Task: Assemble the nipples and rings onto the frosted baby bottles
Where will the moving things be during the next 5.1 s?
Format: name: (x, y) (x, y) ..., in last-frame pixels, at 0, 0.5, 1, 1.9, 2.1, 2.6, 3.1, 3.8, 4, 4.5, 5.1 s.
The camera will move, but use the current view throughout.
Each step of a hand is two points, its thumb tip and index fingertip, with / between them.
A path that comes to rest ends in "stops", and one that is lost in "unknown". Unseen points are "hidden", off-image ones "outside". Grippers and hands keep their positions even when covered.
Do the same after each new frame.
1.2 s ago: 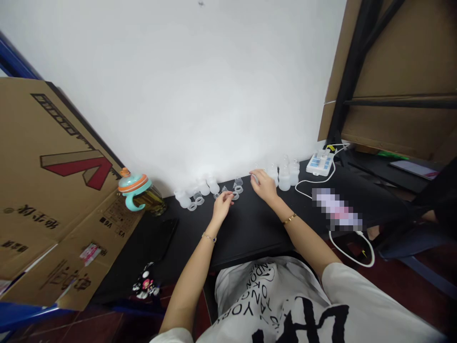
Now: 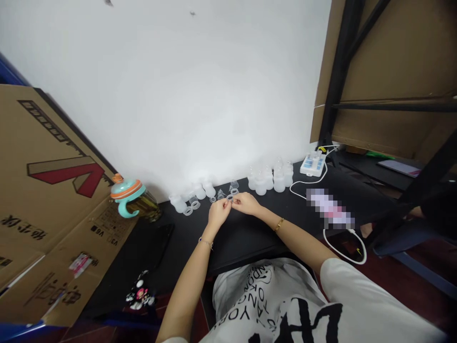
translucent screw ring: (234, 191) (234, 191) (235, 193) (237, 196) (238, 196) (238, 197) (238, 198) (237, 198) (234, 195) (232, 198) (237, 201)
clear silicone nipple: (212, 199) (212, 199) (212, 199) hidden hidden (211, 199) (212, 199) (215, 197) (224, 197) (229, 198) (231, 198)
left hand: (230, 202)/(225, 210) (230, 202)/(224, 210) (231, 201)/(225, 210) (224, 199)/(221, 207) (221, 197)/(219, 205) (210, 198)/(210, 194) (211, 201)/(213, 196) (215, 198)/(218, 197) (221, 198)/(225, 197) (230, 200)/(234, 200) (232, 200)/(233, 196)
right hand: (233, 204)/(238, 207) (233, 204)/(237, 207) (239, 195)/(238, 197) (239, 198)/(235, 194) (240, 198)/(236, 196) (239, 199)/(238, 199) (239, 196)/(237, 197) (236, 198)/(234, 197) (232, 200)/(231, 195) (234, 200)/(229, 194) (237, 198)/(235, 197)

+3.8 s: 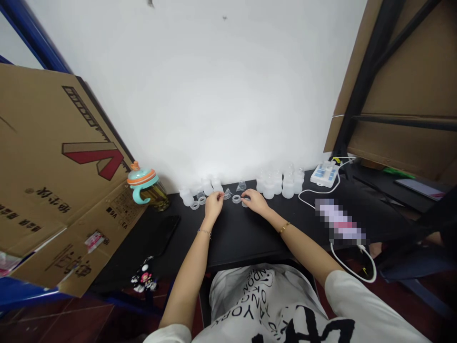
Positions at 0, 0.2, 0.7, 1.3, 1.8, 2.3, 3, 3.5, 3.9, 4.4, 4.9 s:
clear silicone nipple: (223, 195) (231, 196) (236, 198) (238, 198) (240, 197) (240, 198) (241, 199) (244, 196) stops
left hand: (221, 197)/(225, 196) (228, 197)/(232, 196) (236, 200)/(241, 200) (239, 200)/(240, 197) (239, 201)/(240, 200) (240, 204)/(242, 205) (239, 206)/(241, 198) (243, 204)/(242, 200) (243, 203)/(242, 201) (243, 201)/(241, 199) (239, 197)/(236, 198)

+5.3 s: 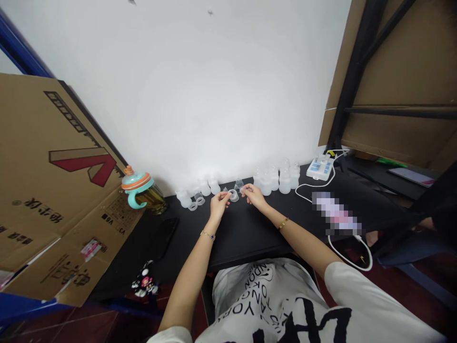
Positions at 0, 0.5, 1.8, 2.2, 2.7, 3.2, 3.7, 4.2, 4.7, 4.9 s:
left hand: (232, 193)/(229, 193) (233, 193)/(230, 193) (233, 193)/(230, 194) (234, 193)/(231, 195) (235, 194)/(232, 196) (236, 195)/(233, 197) (238, 197)/(235, 198) stops
right hand: (242, 189)/(243, 190) (241, 189)/(242, 191) (239, 191)/(239, 194) (237, 193)/(238, 196) (238, 196)/(238, 196) (239, 197)/(238, 194) (238, 198)/(238, 197) stops

